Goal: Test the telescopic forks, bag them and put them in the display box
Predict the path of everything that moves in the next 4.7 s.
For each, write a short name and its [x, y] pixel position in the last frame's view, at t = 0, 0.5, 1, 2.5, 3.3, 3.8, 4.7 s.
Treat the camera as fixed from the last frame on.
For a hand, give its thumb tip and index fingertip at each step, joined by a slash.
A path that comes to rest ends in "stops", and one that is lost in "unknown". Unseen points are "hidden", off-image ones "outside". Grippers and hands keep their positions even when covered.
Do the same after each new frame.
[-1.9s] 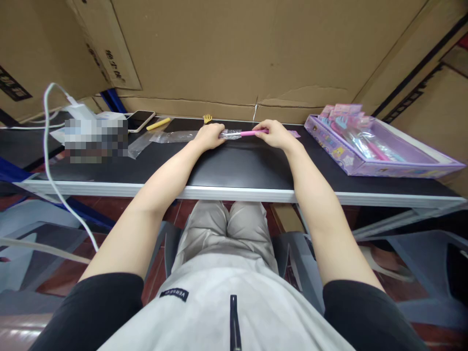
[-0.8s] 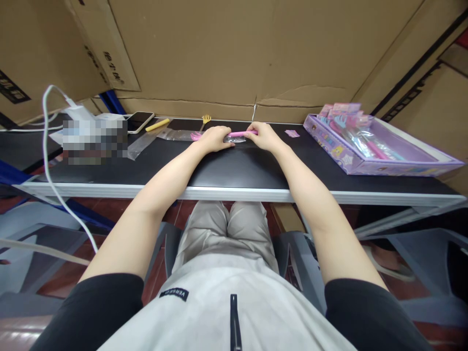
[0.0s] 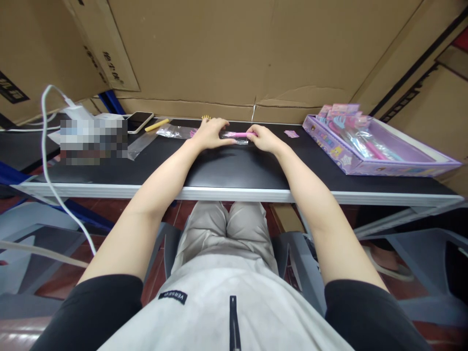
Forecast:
pink telescopic fork: [225, 135] [230, 128] [229, 127] [220, 127] [220, 128] [223, 130] [230, 136]
clear plastic bag: [193, 134] [215, 127] [216, 127] [215, 125] [217, 126] [219, 127] [233, 135]
right hand: [245, 137]/[245, 138] [252, 132]/[254, 134] [251, 131]/[253, 134] [243, 135]/[249, 135] [245, 139]/[251, 142] [250, 145]/[253, 146] [245, 151]/[252, 153]

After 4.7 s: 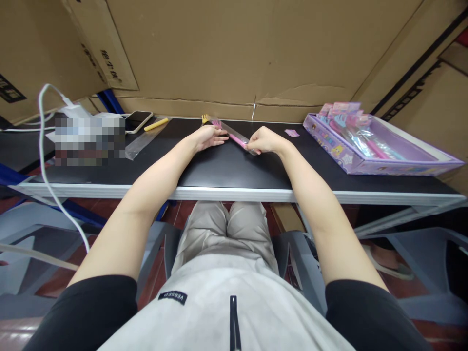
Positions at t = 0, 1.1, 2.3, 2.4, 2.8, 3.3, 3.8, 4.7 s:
pink telescopic fork: [230, 136] [229, 139] [226, 139] [226, 140] [215, 141] [210, 139] stops
clear plastic bag: [233, 135] [234, 139] [229, 138] [229, 139] [219, 140] [214, 137] stops
left hand: [223, 135]/[225, 125] [227, 139]/[226, 137] [217, 144]/[218, 145] [215, 144]/[217, 145] [198, 142]/[199, 141] [198, 141]/[197, 133] stops
right hand: [245, 151]/[252, 152] [247, 145]/[246, 148] [250, 140]/[245, 142] [251, 139]/[246, 141] [260, 137]/[254, 136] [256, 139]/[253, 137] [291, 137]/[292, 131] unknown

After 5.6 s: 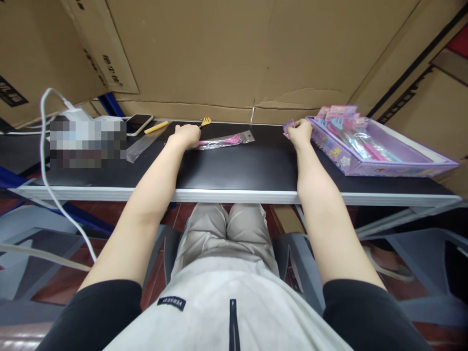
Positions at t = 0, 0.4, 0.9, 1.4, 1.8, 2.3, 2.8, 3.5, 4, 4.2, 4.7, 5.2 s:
pink telescopic fork: [211, 142] [211, 143] [188, 144] [201, 145] stops
clear plastic bag: [215, 142] [215, 143] [188, 146] [203, 146] [205, 145] [204, 146] [205, 147] stops
small pink label card: hidden [279, 127] [262, 124] [260, 128] [258, 128] [257, 134] [256, 133] [251, 128] [251, 129] stops
left hand: [195, 142]/[197, 142] [196, 142]/[198, 139] [235, 141]/[240, 139] [244, 143]/[248, 141] [246, 143]/[253, 136] [247, 145]/[250, 139] [247, 142]/[248, 131] [243, 131]/[244, 133] stops

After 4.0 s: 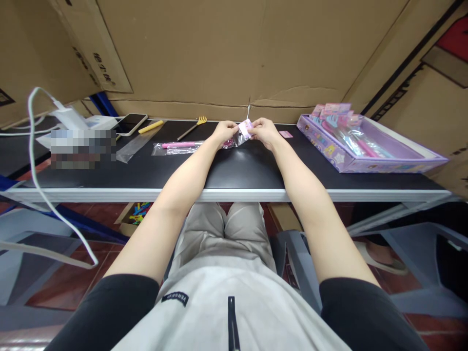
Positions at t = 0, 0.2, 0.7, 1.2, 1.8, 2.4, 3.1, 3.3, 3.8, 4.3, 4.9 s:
right hand: [246, 133]/[252, 125] [246, 134]/[251, 125] [245, 136]/[247, 124] [244, 135]/[246, 126] [244, 131]/[249, 129] [240, 130]/[249, 128] [236, 131]/[249, 129] [239, 131]/[248, 130] stops

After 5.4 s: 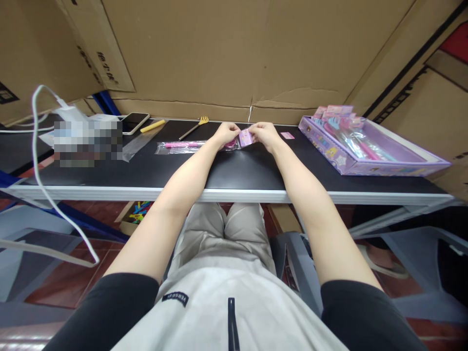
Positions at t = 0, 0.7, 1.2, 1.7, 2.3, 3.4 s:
pink telescopic fork: [199, 144] [199, 144] [198, 144] [205, 144] [225, 143] [232, 142]
clear plastic bag: [200, 146] [199, 146] [199, 146] [205, 145] [227, 143] [234, 145]
small pink label card: [246, 137] [245, 138] [244, 138] [251, 137] [262, 137] [234, 123]
left hand: [239, 132]/[240, 134] [240, 132]/[240, 133] [241, 133]/[241, 133] [236, 136]/[237, 134] [236, 142]/[238, 140] [228, 145]/[236, 142]
right hand: [247, 133]/[248, 131] [244, 132]/[249, 130] [243, 134]/[250, 131] [254, 131]/[255, 129] [265, 133]/[262, 131] [257, 134]/[251, 129]

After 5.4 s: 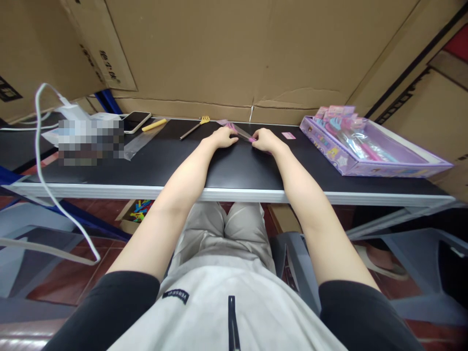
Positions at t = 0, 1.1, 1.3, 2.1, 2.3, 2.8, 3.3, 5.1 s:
pink telescopic fork: [242, 135] [259, 126] [272, 114] [359, 132] [361, 136] [358, 135] [363, 141] [363, 141]
clear plastic bag: [243, 134] [258, 126] [271, 113] [359, 132] [361, 136] [358, 136] [364, 141] [364, 141]
small pink label card: [224, 123] [237, 116] [251, 103] [350, 108] [349, 111] stops
left hand: [236, 140]/[238, 136] [235, 140]/[237, 138] [235, 140]/[237, 138] [235, 141]/[237, 139] [235, 141]/[237, 139] [235, 141]/[237, 139] [235, 142]/[237, 139] [161, 130]/[155, 126]
right hand: [251, 144]/[248, 143] [272, 137]/[268, 132] [284, 129]/[282, 123] [367, 139]/[379, 133] [366, 148]/[378, 139] [361, 146]/[372, 140] unknown

